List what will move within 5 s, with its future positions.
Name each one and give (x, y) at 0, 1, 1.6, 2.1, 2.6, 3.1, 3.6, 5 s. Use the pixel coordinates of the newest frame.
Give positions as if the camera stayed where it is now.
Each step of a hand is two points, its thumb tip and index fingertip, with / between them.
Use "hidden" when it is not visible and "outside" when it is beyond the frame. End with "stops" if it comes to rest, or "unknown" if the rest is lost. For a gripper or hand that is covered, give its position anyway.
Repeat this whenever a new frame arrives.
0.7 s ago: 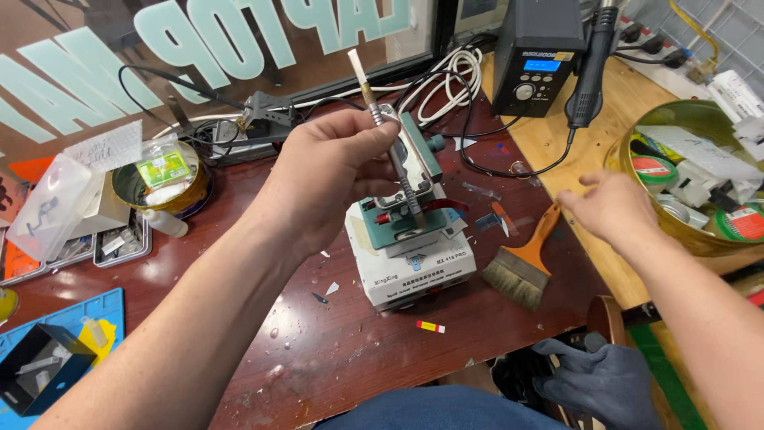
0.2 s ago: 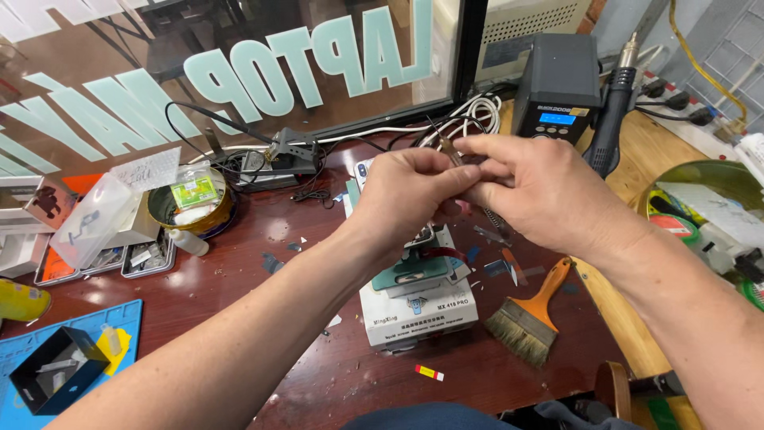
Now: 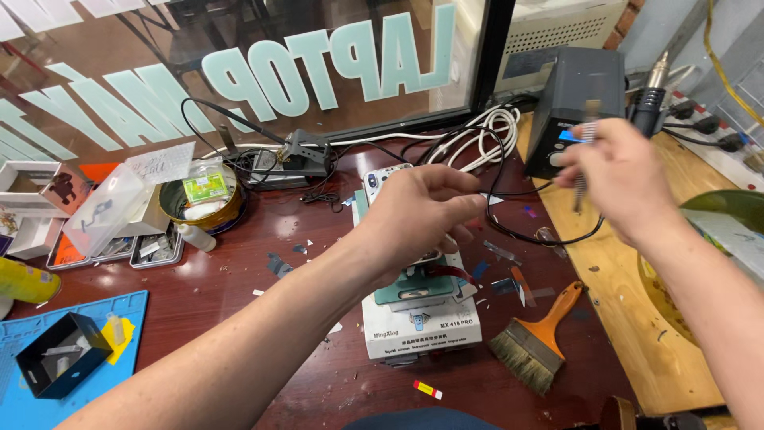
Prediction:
silver metal craft knife: (585, 158) (585, 100) (530, 95) (513, 304) (481, 292) (568, 324) (410, 312) (427, 290)
black hot air gun: (646, 115) (500, 127) (230, 181) (216, 186) (205, 183) (198, 187) (189, 183) (235, 159)
left hand: (482, 204)/(478, 196) (383, 115)/(404, 125) (277, 184)/(297, 184) (253, 188)/(274, 184) (256, 187)/(275, 182) (258, 184)/(275, 179) (290, 166)/(299, 170) (333, 168)/(332, 160)
right hand: (581, 158)/(574, 147) (572, 136)/(574, 86) (488, 102)/(493, 117) (589, 323)/(518, 281) (480, 315)/(490, 258) (532, 317)/(530, 271) (423, 371)/(423, 262) (416, 294)/(430, 267)

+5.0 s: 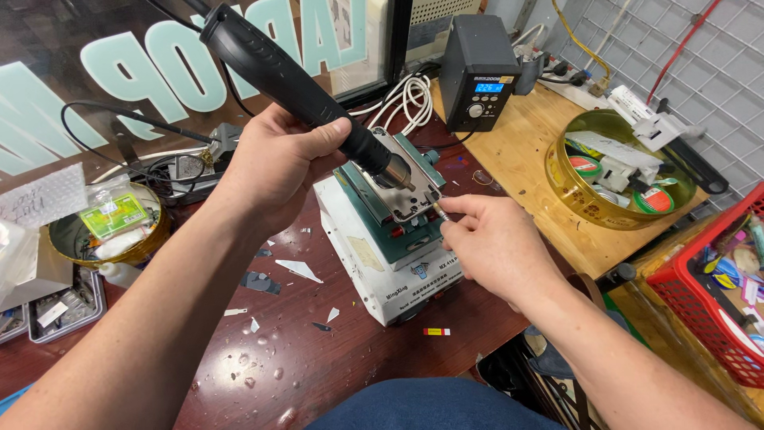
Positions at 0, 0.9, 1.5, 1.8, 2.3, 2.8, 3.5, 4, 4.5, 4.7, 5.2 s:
silver metal craft knife: (446, 220) (440, 215) (439, 213) (434, 198) (437, 201) (425, 226) (418, 233) (411, 230) (405, 227) stops
black hot air gun: (308, 102) (311, 104) (307, 102) (307, 101) (310, 103) (223, 110) (262, 102) (248, 101) (252, 99) (250, 100) (245, 99)
left hand: (344, 124)/(336, 118) (347, 127)/(339, 121) (343, 129)/(335, 121) (342, 126)/(333, 119) (344, 127)/(336, 121) (261, 126)/(266, 123) (308, 131)/(305, 116) (300, 133)/(298, 117) (305, 133)/(299, 117) (303, 132)/(299, 118) (297, 130)/(291, 117)
right hand: (442, 224)/(438, 203) (436, 220)/(434, 201) (435, 219)/(432, 204) (433, 203)/(426, 186) (436, 206)/(428, 189) (428, 233)/(422, 218) (424, 240)/(412, 229) (418, 237)/(406, 227) (409, 231)/(400, 218) (409, 230)/(401, 215) (404, 228)/(395, 213)

